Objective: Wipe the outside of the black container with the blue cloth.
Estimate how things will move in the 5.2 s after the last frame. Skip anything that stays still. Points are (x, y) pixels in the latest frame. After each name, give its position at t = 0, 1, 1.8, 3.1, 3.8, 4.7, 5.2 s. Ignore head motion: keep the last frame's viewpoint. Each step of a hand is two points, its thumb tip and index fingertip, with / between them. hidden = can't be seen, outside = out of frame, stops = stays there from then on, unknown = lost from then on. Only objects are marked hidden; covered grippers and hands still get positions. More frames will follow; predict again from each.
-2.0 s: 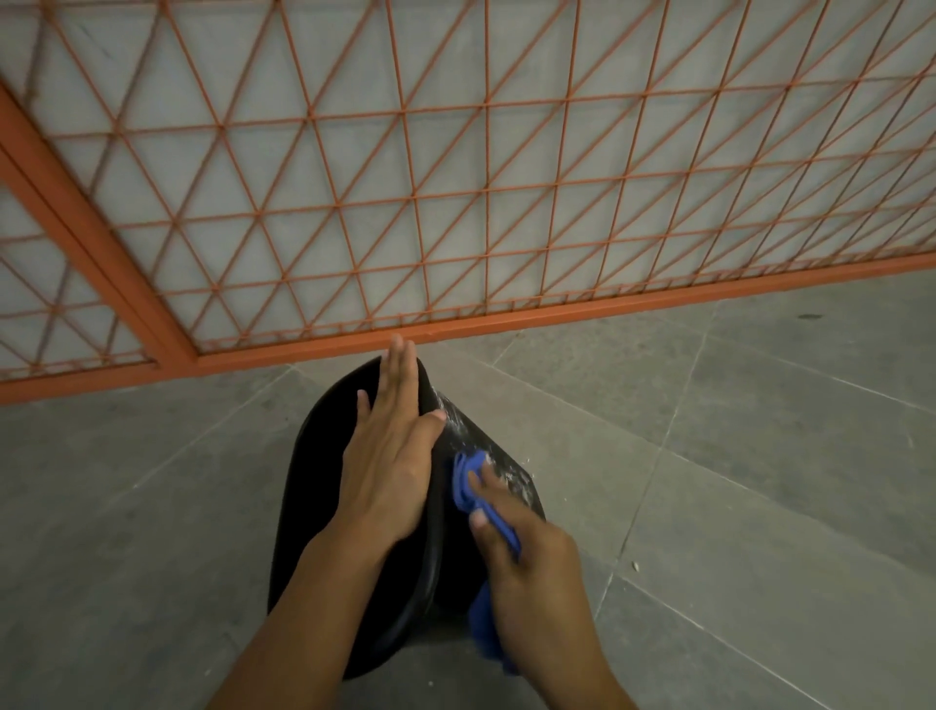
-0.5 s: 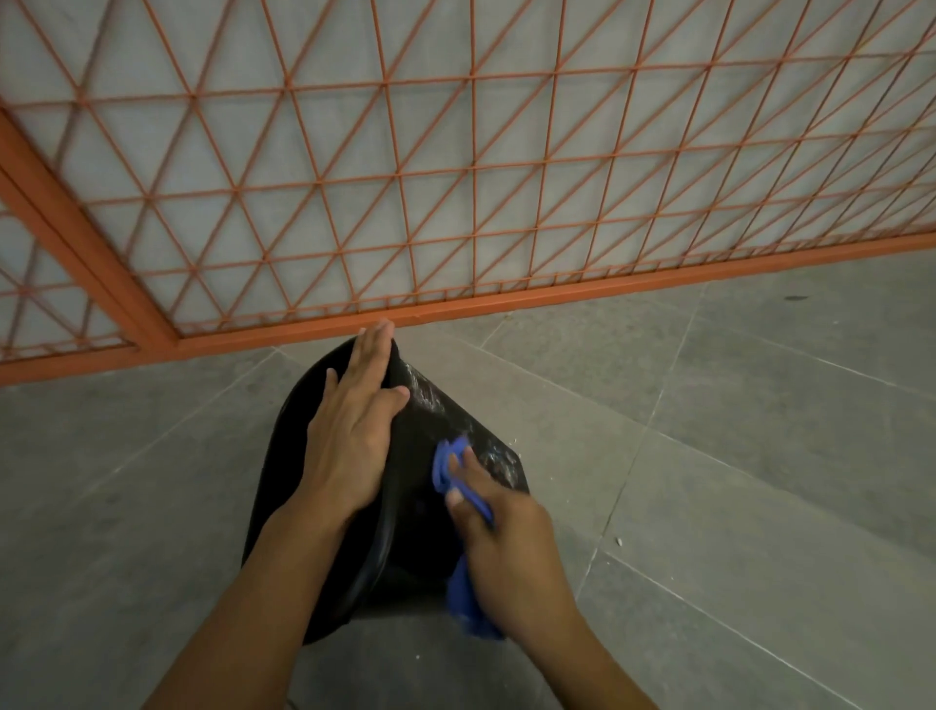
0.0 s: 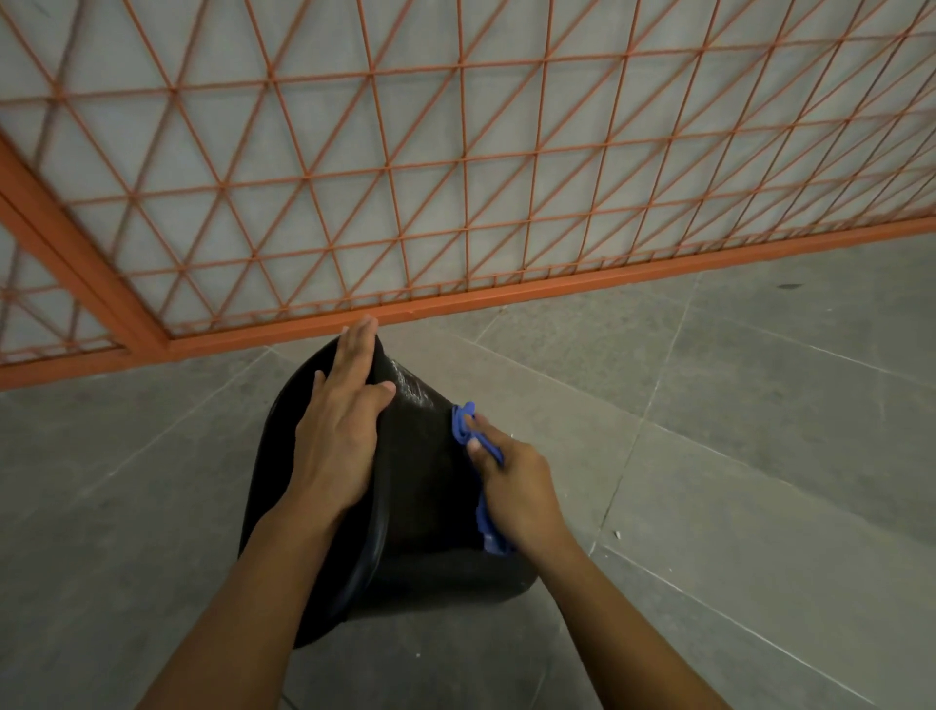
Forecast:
blue cloth: (480, 461) (466, 454) (487, 458) (456, 432) (426, 435) (420, 406) (440, 403)
left hand: (382, 385)/(367, 309) (378, 388)/(374, 310) (372, 382)/(372, 305) (398, 383)/(394, 303) (379, 380)/(380, 302) (395, 388)/(398, 307) (411, 373)/(413, 296)
right hand: (473, 437)/(461, 415) (458, 455)/(456, 421) (478, 433)/(471, 417) (449, 408)/(437, 385) (406, 430)/(391, 391) (412, 372)/(395, 340) (431, 377)/(410, 348)

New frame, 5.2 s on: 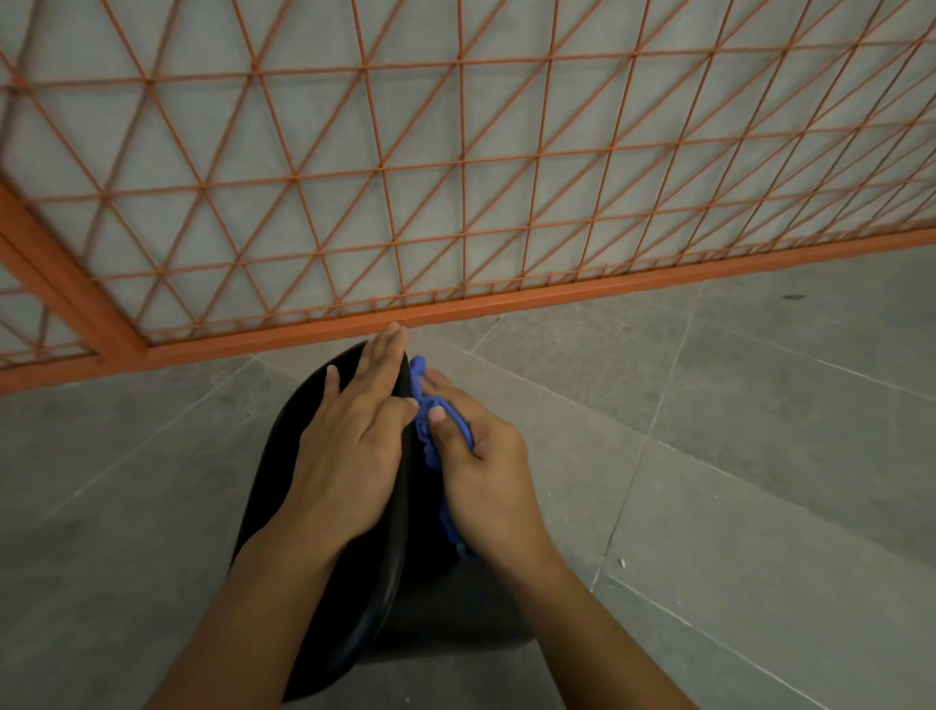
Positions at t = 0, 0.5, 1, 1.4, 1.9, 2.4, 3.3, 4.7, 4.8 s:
black plastic container: (388, 524) (392, 531) (388, 526) (386, 522) (398, 512) (392, 517) (368, 521) stops
blue cloth: (436, 432) (459, 456) (538, 509) (516, 480) (551, 579) (462, 433) (531, 520) (527, 509) (530, 511)
right hand: (426, 404)/(402, 370) (456, 453)/(446, 402) (544, 506)/(536, 487) (523, 471)/(507, 452) (558, 574)/(561, 545) (459, 430)/(449, 387) (551, 481)/(537, 467) (540, 458)/(521, 460) (544, 462)/(525, 471)

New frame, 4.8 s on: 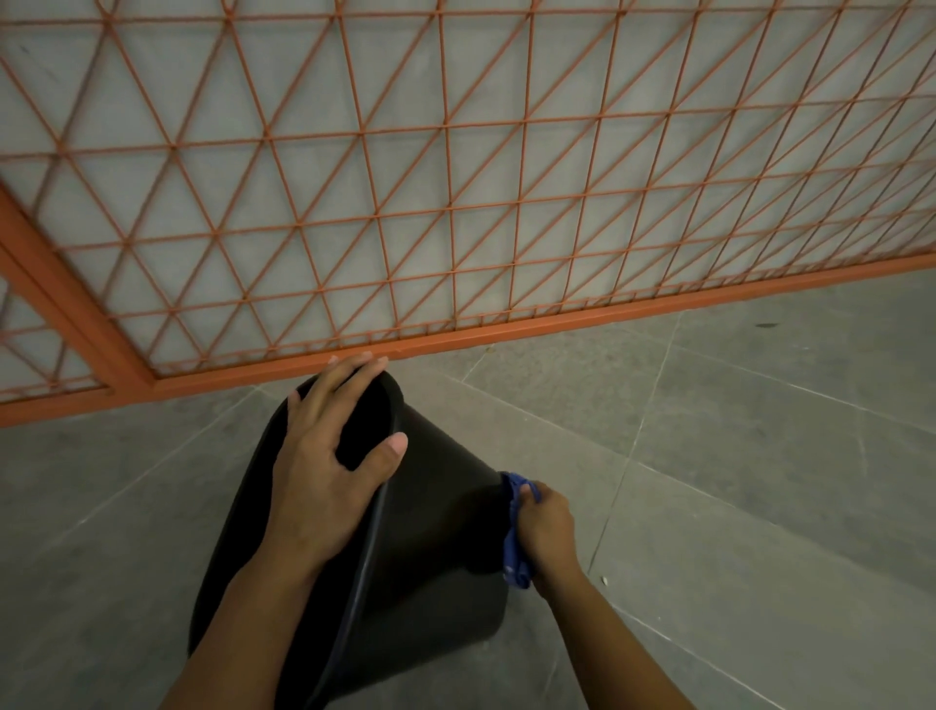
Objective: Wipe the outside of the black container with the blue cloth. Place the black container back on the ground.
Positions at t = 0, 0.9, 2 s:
black plastic container: (358, 545) (366, 575) (317, 581)
blue cloth: (513, 530) (613, 592) (591, 593)
left hand: (401, 428)/(379, 344) (512, 624)/(575, 525) (567, 566)/(567, 564)
right hand: (526, 482)/(508, 492) (635, 554)/(601, 557) (607, 565)/(603, 529)

